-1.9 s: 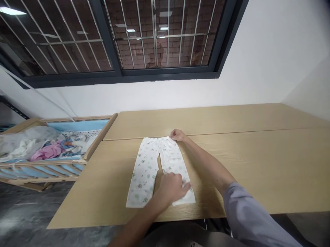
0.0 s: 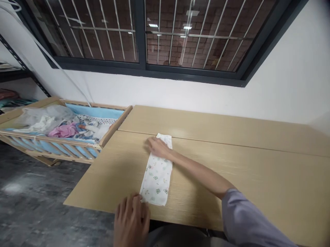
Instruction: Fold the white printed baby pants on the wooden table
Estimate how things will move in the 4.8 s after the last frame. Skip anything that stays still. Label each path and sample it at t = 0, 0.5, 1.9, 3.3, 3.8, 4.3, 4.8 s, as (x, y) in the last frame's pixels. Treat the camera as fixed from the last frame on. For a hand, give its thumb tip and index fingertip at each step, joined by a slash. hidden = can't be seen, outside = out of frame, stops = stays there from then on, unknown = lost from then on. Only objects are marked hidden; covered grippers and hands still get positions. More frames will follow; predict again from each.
white printed baby pants: (158, 172) (159, 171) (167, 180) (168, 157) (168, 157) (168, 157) (170, 159)
left hand: (145, 203)/(144, 198) (154, 214)/(155, 196) (154, 223)/(162, 219) (171, 183)/(164, 176) (169, 182)/(164, 171) (161, 176)/(163, 173) (155, 175)/(157, 175)
right hand: (148, 145)/(147, 143) (155, 168)/(150, 156) (183, 222)/(174, 218) (155, 176)/(146, 166) (158, 150)/(154, 142) (167, 154)/(163, 149) (179, 175)/(176, 174)

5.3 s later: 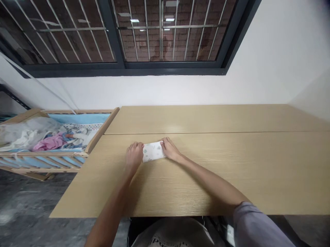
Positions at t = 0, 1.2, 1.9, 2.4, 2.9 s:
white printed baby pants: (154, 151) (155, 151) (159, 152) (159, 155) (158, 153)
left hand: (143, 146)/(144, 147) (156, 164)/(153, 151) (154, 157)/(150, 151) (163, 166)/(156, 157) (173, 175)/(164, 165)
right hand: (162, 142)/(160, 143) (162, 161)/(159, 144) (161, 141)/(162, 134) (157, 148)/(155, 141) (157, 164)/(148, 159)

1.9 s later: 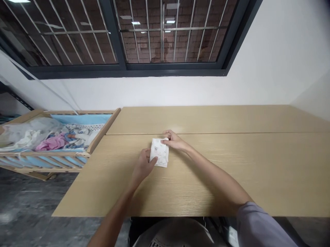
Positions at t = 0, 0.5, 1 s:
left hand: (155, 157)/(151, 151) (163, 166)/(157, 157) (173, 175)/(164, 165)
right hand: (161, 142)/(163, 134) (158, 148)/(155, 142) (158, 164)/(149, 159)

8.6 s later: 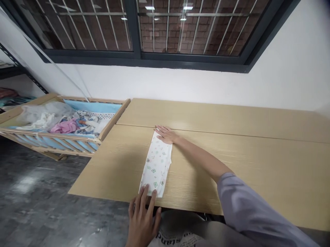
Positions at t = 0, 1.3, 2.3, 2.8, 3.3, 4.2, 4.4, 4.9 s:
white printed baby pants: (157, 165) (164, 154) (164, 149) (164, 149) (164, 149) (167, 148) stops
left hand: (160, 208)/(157, 192) (151, 156)/(158, 152) (166, 174)/(161, 167) (164, 173)/(161, 163) (154, 166)/(156, 163) (156, 143)/(157, 145) (156, 138)/(157, 141) (171, 156)/(165, 142)
right hand: (157, 136)/(155, 129) (171, 155)/(169, 150) (154, 170)/(146, 159) (157, 143)/(152, 135) (164, 154)/(161, 146) (176, 141)/(174, 143) (175, 138)/(173, 138) (169, 153)/(167, 141)

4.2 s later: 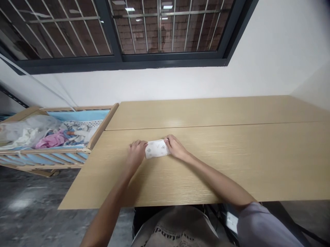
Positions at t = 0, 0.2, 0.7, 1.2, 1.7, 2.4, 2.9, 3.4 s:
white printed baby pants: (157, 148) (158, 147) (157, 147) (158, 147) (159, 140) (160, 149) stops
left hand: (146, 145)/(148, 146) (147, 140)/(148, 142) (163, 155)/(156, 142) (156, 159)/(156, 147) (151, 144)/(152, 141) (162, 160)/(156, 153) (167, 168)/(161, 157) (155, 156)/(151, 155)
right hand: (166, 140)/(165, 143) (165, 137)/(164, 138) (160, 153)/(157, 141) (167, 156)/(164, 140) (166, 139)/(164, 132) (157, 141)/(153, 136) (160, 151)/(151, 146) (162, 132)/(158, 128)

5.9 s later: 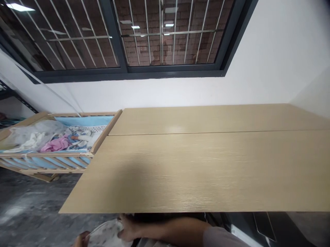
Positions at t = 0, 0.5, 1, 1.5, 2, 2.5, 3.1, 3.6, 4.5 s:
white printed baby pants: hidden hidden (128, 190) (163, 169) (164, 162) (164, 162) (161, 162) (152, 170) (151, 169)

